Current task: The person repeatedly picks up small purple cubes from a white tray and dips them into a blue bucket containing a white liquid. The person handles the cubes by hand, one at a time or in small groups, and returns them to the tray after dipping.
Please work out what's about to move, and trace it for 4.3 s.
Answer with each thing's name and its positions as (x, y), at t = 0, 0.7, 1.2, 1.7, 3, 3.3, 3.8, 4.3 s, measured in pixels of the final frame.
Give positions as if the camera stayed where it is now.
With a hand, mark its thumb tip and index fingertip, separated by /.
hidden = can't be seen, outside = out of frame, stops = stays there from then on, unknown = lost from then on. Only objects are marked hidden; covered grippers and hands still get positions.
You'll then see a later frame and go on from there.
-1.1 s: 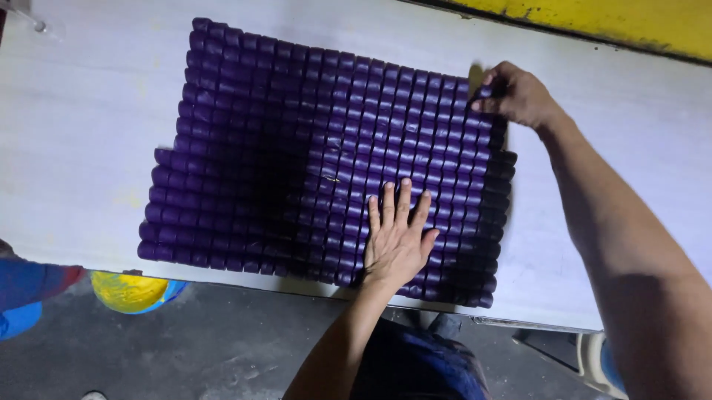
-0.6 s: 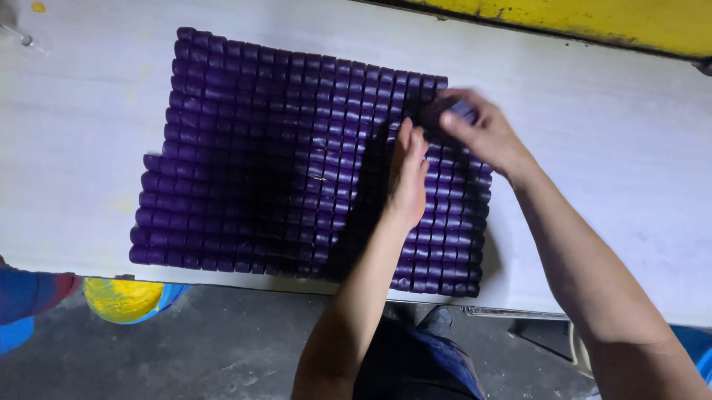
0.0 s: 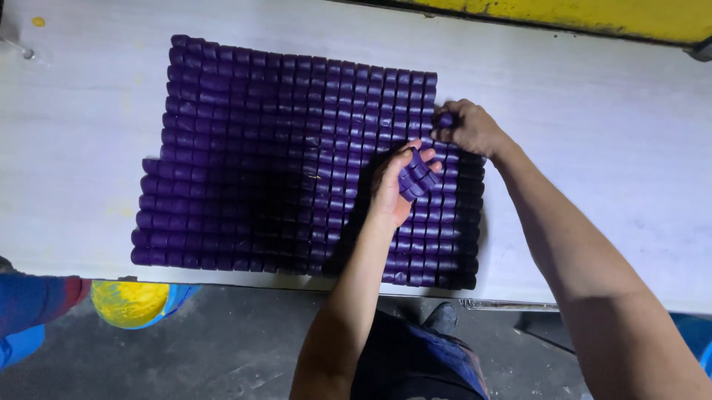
bunch of purple cubes: (416, 177) (413, 185) (411, 189) (402, 216) (408, 244) (406, 231) (400, 227) (415, 244)
left hand: (409, 150)/(417, 141) (383, 174)/(412, 154) (396, 181)/(400, 148) (365, 201)/(409, 180) (389, 231)/(415, 184) (372, 219)/(403, 188) (365, 221)/(385, 197) (384, 231)/(406, 204)
right hand: (433, 140)/(432, 116) (443, 169)/(449, 146) (447, 159)/(450, 133) (443, 204)/(449, 182) (438, 221)/(445, 184) (439, 237)/(449, 208) (433, 291)/(444, 258) (452, 290)/(466, 264)

